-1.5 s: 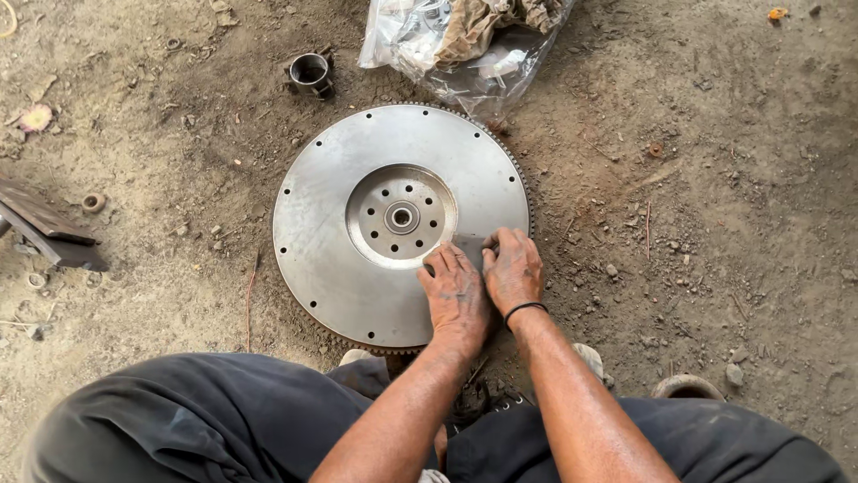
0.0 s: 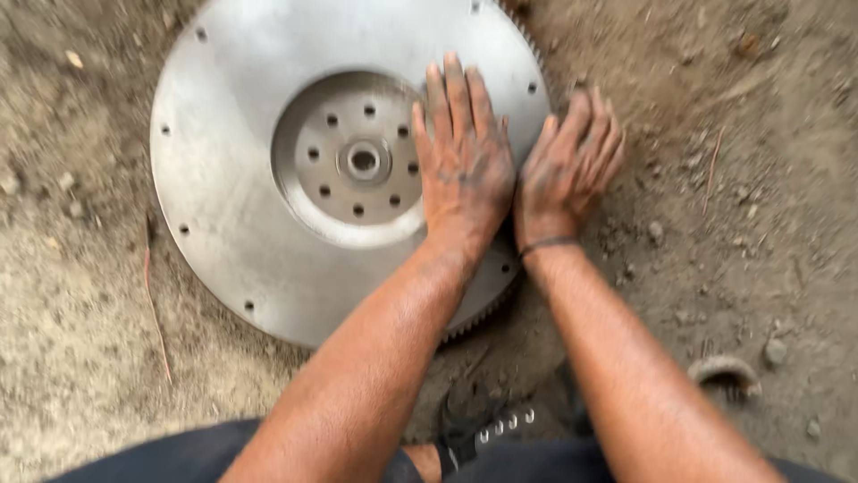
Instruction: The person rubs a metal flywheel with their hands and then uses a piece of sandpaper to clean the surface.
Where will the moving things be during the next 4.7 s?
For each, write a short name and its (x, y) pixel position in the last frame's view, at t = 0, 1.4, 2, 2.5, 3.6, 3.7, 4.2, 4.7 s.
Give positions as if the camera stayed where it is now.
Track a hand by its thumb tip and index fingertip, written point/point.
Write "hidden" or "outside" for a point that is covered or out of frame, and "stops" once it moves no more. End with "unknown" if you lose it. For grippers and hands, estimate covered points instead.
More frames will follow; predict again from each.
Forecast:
left hand: (500, 120)/(467, 67) (526, 86)/(535, 58) (495, 201)/(501, 186) (518, 21)/(526, 8) (494, 37)/(496, 2) (491, 71)/(494, 37) (477, 168)/(481, 141) (494, 23)/outside
right hand: (553, 118)/(578, 93) (571, 74)/(580, 35) (526, 183)/(526, 154) (562, 25)/outside (541, 37)/outside (531, 65)/(529, 26) (513, 157)/(505, 117) unknown

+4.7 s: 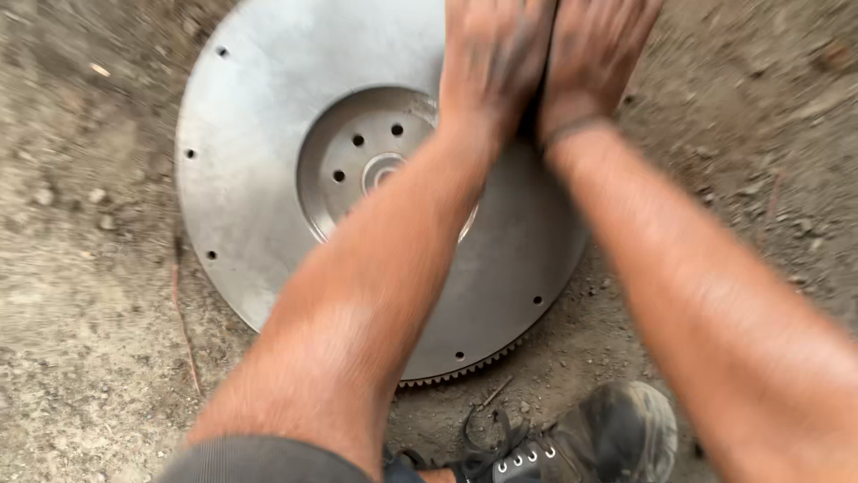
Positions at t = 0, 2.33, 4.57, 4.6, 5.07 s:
left hand: (533, 37)/(537, 10) (543, 66)/(548, 35) unknown

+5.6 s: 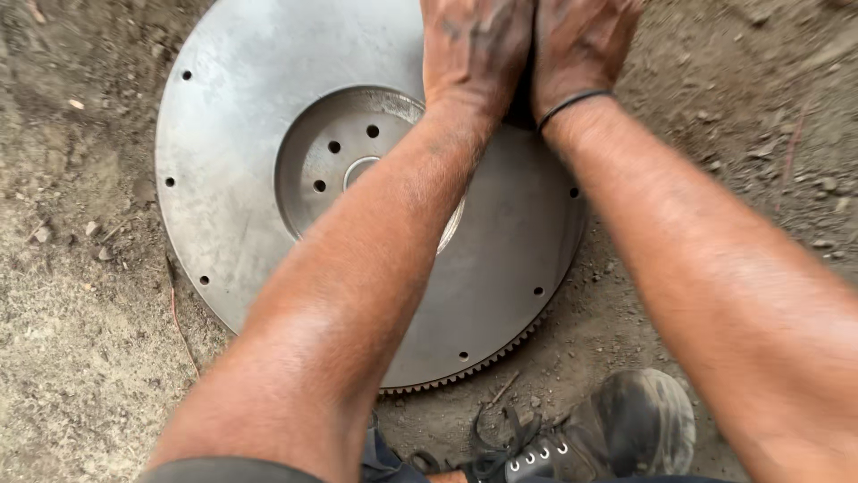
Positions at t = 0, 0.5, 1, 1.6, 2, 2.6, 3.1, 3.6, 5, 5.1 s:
dark grey sandpaper piece: (520, 110) (527, 190) (515, 220) (489, 233) (492, 280) (532, 84) (511, 208) (508, 159) (507, 53) (506, 41)
left hand: (510, 8)/outside (516, 181)/(515, 171) (498, 234)/(504, 213) (489, 309)/(493, 245) (490, 339)/(477, 275) (516, 176)/(519, 83) (500, 298)/(498, 211) (495, 247)/(496, 160) (510, 161)/(497, 53) (509, 150)/(496, 41)
right hand: outside (553, 206)/(550, 167) (539, 273)/(531, 208) (516, 280)/(509, 227) (498, 333)/(505, 279) (531, 167)/(538, 97) (524, 280)/(523, 207) (524, 237)/(514, 165) (523, 135)/(525, 62) (521, 122)/(525, 49)

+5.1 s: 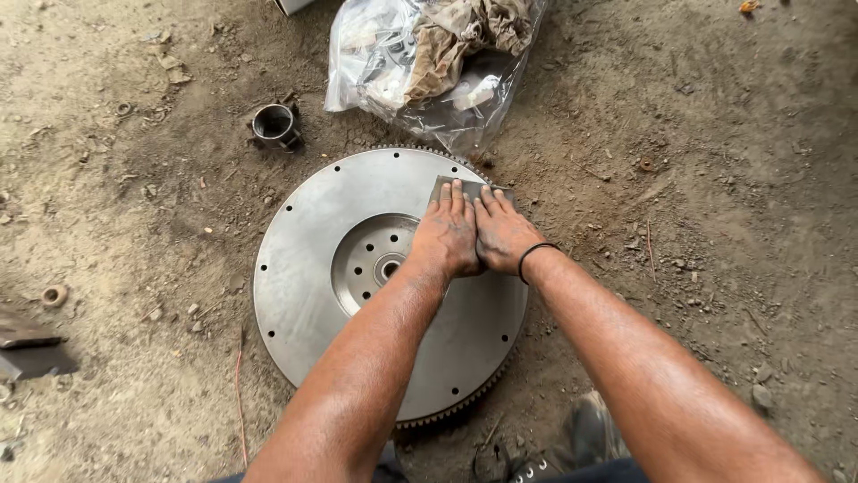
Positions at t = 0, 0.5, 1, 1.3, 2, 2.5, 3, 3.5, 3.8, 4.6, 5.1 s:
dark grey sandpaper piece: (468, 192) (486, 300) (479, 192) (472, 207) (474, 217) (474, 261) (482, 272) (476, 212) (480, 324) (485, 210) (485, 303)
left hand: (476, 251)/(462, 192) (486, 358)/(477, 299) (481, 245)/(476, 194) (479, 263)/(470, 208) (472, 272)/(468, 223) (476, 326)/(471, 268) (482, 337)/(476, 276) (476, 262)/(473, 210) (479, 397)/(474, 326) (484, 266)/(479, 211) (483, 369)/(476, 305)
right hand: (483, 236)/(481, 197) (499, 360)/(494, 306) (490, 240)/(488, 198) (488, 261)/(484, 212) (497, 271)/(486, 230) (489, 322)/(483, 276) (502, 333)/(491, 279) (496, 259)/(487, 213) (497, 388)/(492, 328) (501, 259)/(495, 213) (495, 365)/(493, 308)

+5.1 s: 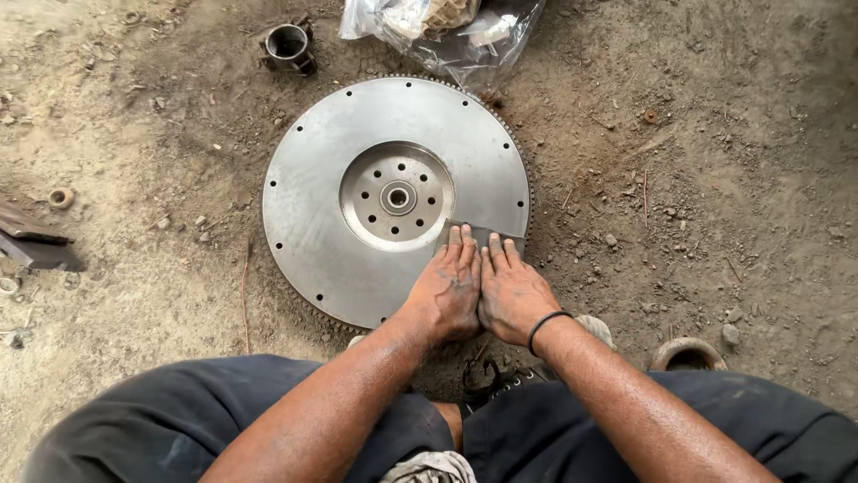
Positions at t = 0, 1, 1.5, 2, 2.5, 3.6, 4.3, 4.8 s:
dark grey sandpaper piece: (481, 239) (479, 213) (478, 226) (478, 225) (478, 225) (480, 113) (481, 201) (476, 135)
left hand: (475, 299)/(473, 242) (473, 269)/(470, 217) (474, 284)/(470, 231) (475, 286)/(470, 229) (475, 287)/(471, 232) (475, 174)/(474, 114) (476, 267)/(474, 207) (475, 189)/(471, 138)
right hand: (487, 296)/(489, 245) (486, 269)/(485, 222) (485, 281)/(483, 236) (484, 280)/(485, 236) (482, 280)/(484, 237) (487, 175)/(490, 128) (489, 263)/(486, 211) (487, 190)/(485, 143)

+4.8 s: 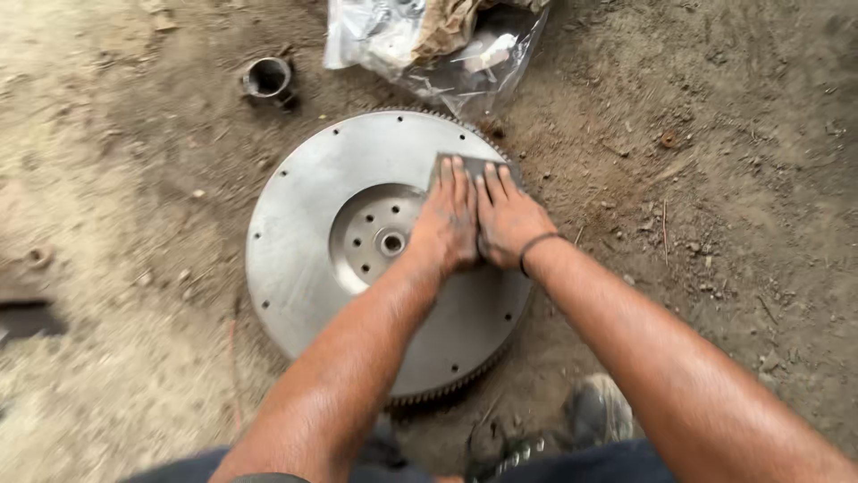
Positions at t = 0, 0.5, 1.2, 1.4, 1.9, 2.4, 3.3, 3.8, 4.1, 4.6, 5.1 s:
dark grey sandpaper piece: (475, 170) (482, 285) (483, 182) (488, 263) (483, 199) (480, 181) (468, 140) (475, 295) (484, 255) (476, 151) (488, 300)
left hand: (475, 230)/(469, 173) (481, 357)/(475, 292) (482, 245)/(481, 183) (484, 339)/(479, 271) (481, 262)/(479, 203) (477, 250)/(475, 187) (470, 197)/(465, 146) (472, 370)/(469, 301) (476, 327)/(474, 260) (478, 210)/(474, 150) (476, 369)/(483, 301)
right hand: (489, 229)/(485, 177) (497, 353)/(494, 295) (496, 238)/(495, 190) (502, 331)/(498, 279) (495, 261)/(493, 213) (494, 247)/(489, 197) (483, 199)/(481, 156) (485, 370)/(483, 310) (490, 324)/(490, 270) (489, 213)/(487, 160) (491, 382)/(495, 313)

